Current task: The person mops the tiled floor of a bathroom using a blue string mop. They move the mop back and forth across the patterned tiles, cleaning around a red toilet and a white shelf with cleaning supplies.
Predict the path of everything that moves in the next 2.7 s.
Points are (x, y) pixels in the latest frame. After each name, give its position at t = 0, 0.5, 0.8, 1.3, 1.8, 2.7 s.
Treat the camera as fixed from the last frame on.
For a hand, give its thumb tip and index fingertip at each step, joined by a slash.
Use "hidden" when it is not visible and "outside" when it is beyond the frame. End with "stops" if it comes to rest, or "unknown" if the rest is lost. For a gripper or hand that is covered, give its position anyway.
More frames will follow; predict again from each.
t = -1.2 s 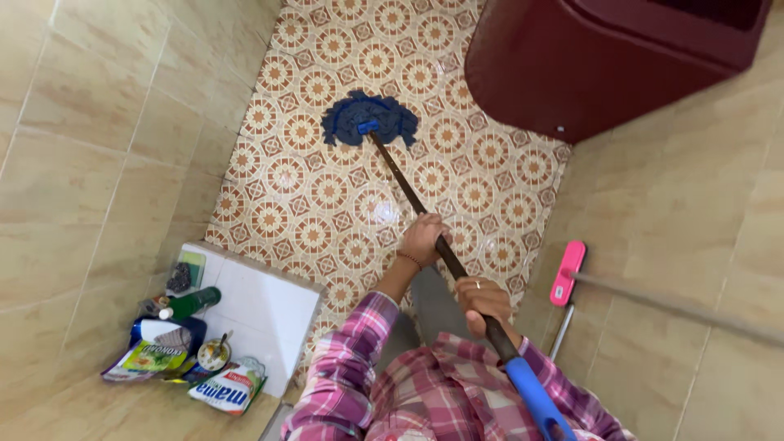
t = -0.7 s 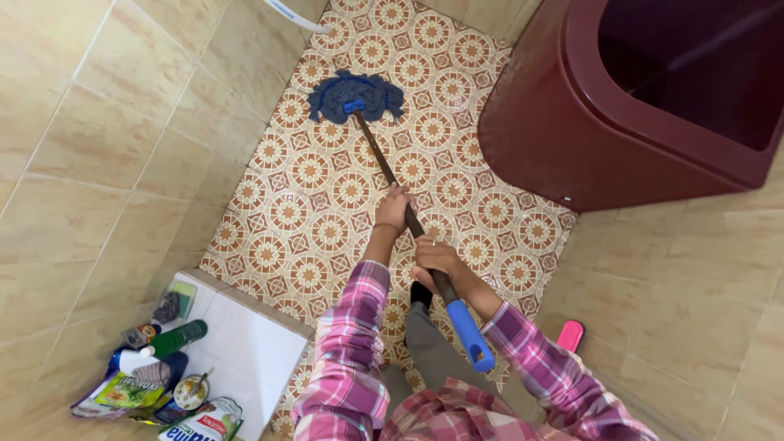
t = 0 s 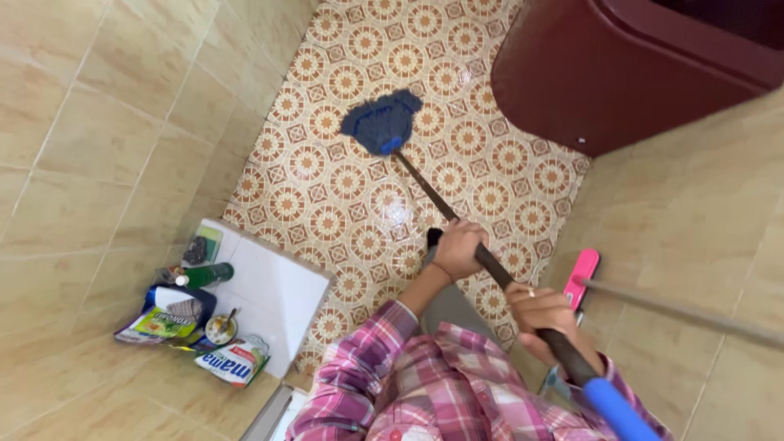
blue string mop: (472, 241) (448, 244) (422, 172) (392, 103) (423, 229) (421, 220)
left hand: (490, 253)/(481, 246) (470, 251)/(465, 254) (439, 181)/(436, 184) (416, 109)/(403, 113) (448, 227)/(434, 227) (449, 229)/(451, 228)
right hand: (520, 339)/(538, 337) (499, 333)/(493, 333) (454, 224)/(458, 232) (407, 133)/(423, 139) (447, 312)/(468, 308) (492, 286)/(498, 289)

